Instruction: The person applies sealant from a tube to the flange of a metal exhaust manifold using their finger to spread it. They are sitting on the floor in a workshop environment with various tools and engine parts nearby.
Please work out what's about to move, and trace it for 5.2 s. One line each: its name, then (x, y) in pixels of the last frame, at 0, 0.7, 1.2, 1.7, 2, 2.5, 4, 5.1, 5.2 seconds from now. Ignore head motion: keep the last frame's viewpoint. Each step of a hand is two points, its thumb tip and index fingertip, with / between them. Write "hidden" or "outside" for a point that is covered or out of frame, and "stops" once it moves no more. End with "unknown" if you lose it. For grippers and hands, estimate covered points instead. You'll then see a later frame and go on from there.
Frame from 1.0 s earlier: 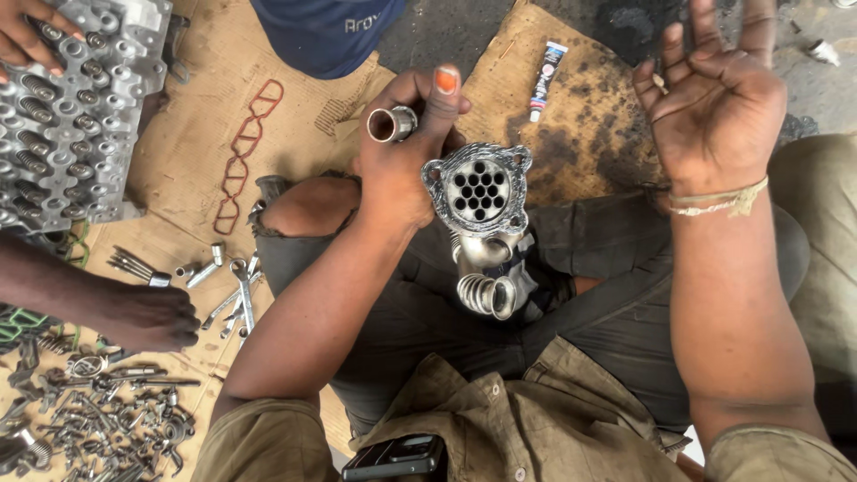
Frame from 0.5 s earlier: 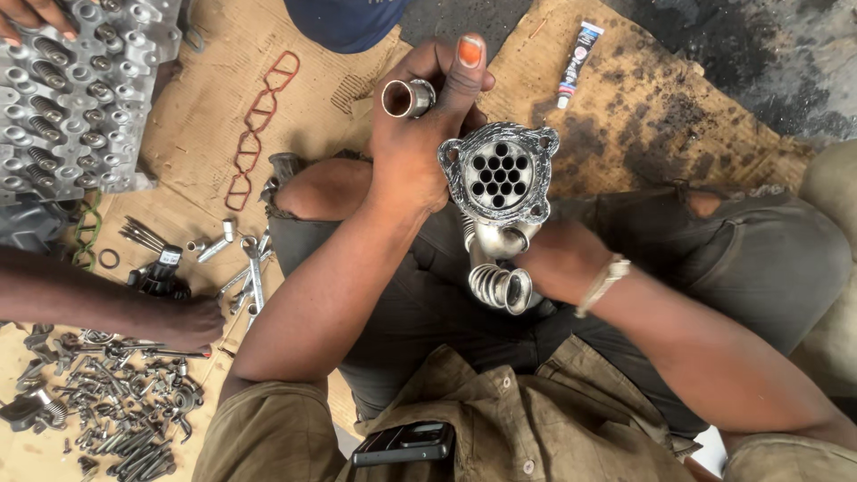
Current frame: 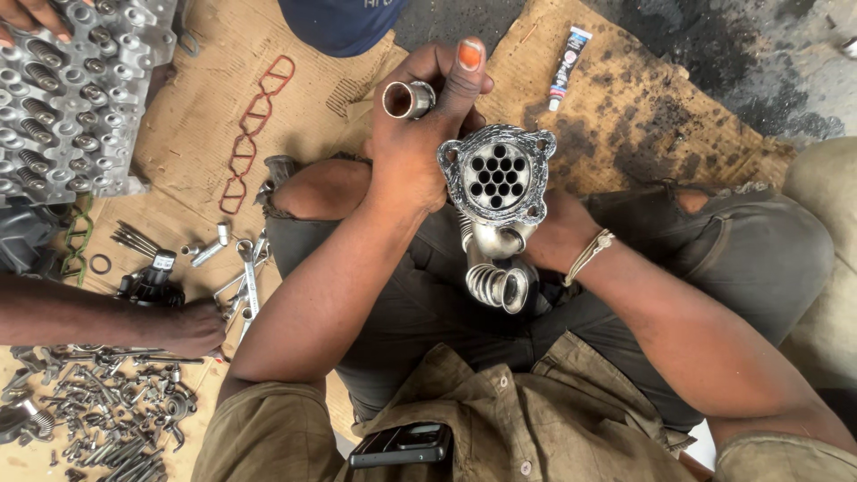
metal exhaust manifold with round perforated flange: (493, 190) (512, 207) (512, 220) (516, 219) (516, 221) (515, 222) (412, 178) (415, 198) (431, 212)
left hand: (472, 58)/(475, 91) (510, 81)/(503, 113) (526, 103)/(502, 135) (529, 104)/(505, 137) (529, 107)/(507, 139) (528, 109)/(508, 140) (416, 101)/(420, 87) (411, 117)/(407, 116) (429, 120)/(426, 122)
right hand: (494, 233)/(488, 219) (547, 350)/(520, 255) (558, 346)/(513, 217) (588, 376)/(507, 241) (573, 374)/(510, 246) (560, 383)/(515, 259) (511, 258)/(491, 204) (541, 266)/(500, 198) (538, 278)/(498, 197)

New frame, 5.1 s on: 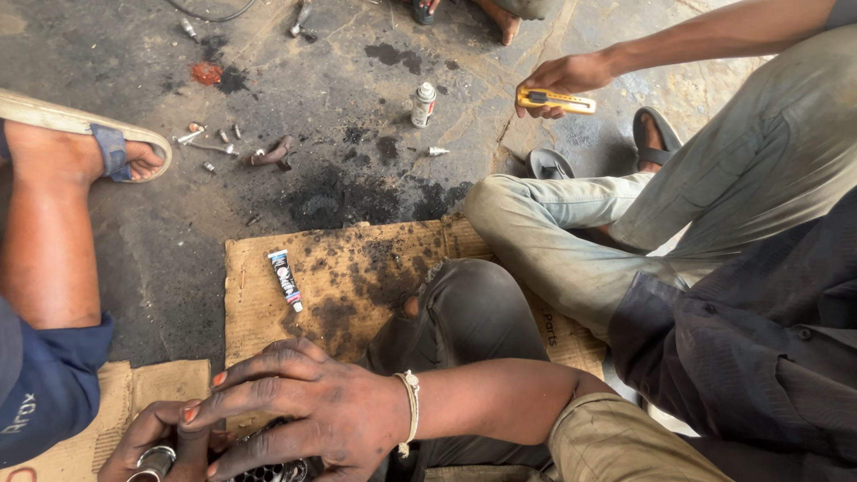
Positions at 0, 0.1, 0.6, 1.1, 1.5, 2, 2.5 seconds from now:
metal exhaust manifold with round perforated flange: (254, 470) (262, 479) (309, 451) (313, 453) (303, 449) (304, 455) (298, 451)
left hand: (198, 415)/(196, 417) (203, 415)/(201, 418) (267, 380)/(254, 401) (271, 373)/(261, 396) (260, 376)/(252, 404) (248, 374)/(245, 397) (246, 376)/(243, 401)
right hand: outside/(236, 470) outside/(229, 476) (364, 468)/(280, 414) (357, 454)/(287, 429) (371, 408)/(268, 400) outside/(271, 435) outside/(271, 476)

